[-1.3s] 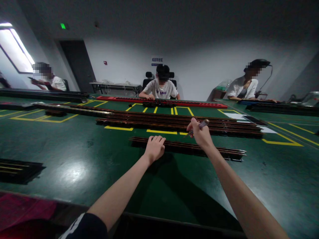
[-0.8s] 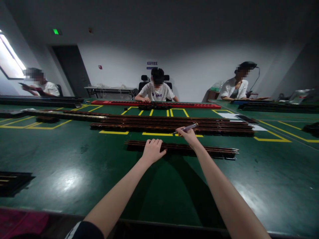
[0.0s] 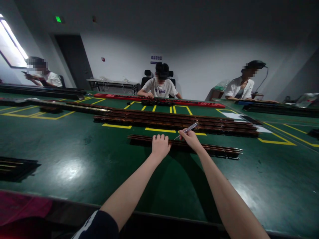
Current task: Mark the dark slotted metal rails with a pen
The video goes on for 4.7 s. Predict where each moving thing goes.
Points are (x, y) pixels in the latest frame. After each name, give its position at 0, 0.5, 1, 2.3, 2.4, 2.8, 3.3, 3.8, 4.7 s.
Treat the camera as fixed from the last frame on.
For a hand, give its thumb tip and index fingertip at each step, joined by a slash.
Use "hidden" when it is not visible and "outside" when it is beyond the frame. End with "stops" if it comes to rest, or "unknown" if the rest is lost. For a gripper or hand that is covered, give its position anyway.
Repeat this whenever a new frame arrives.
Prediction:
bundle of dark slotted metal rails: (183, 146) (183, 146) (183, 146) (175, 145) (175, 145) (175, 145) (175, 145) (171, 144) (165, 144)

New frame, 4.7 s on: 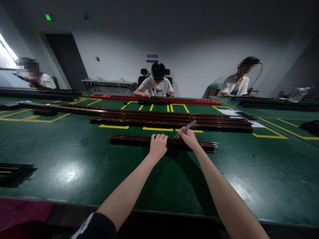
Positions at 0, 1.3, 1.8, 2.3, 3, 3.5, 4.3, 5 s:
bundle of dark slotted metal rails: (162, 143) (163, 142) (163, 143) (163, 143) (159, 142) (157, 142) (153, 142) (152, 141)
left hand: (162, 142)/(167, 138) (170, 143)/(169, 139) (170, 143)/(169, 139) (170, 143)/(169, 139) (168, 142)/(168, 140) (166, 141)/(167, 140) stops
right hand: (176, 129)/(178, 134) (182, 129)/(182, 133) (182, 129)/(183, 133) (182, 129)/(183, 133) (180, 129)/(181, 134) (178, 130)/(179, 134) (180, 129)/(181, 134) (183, 128)/(184, 133)

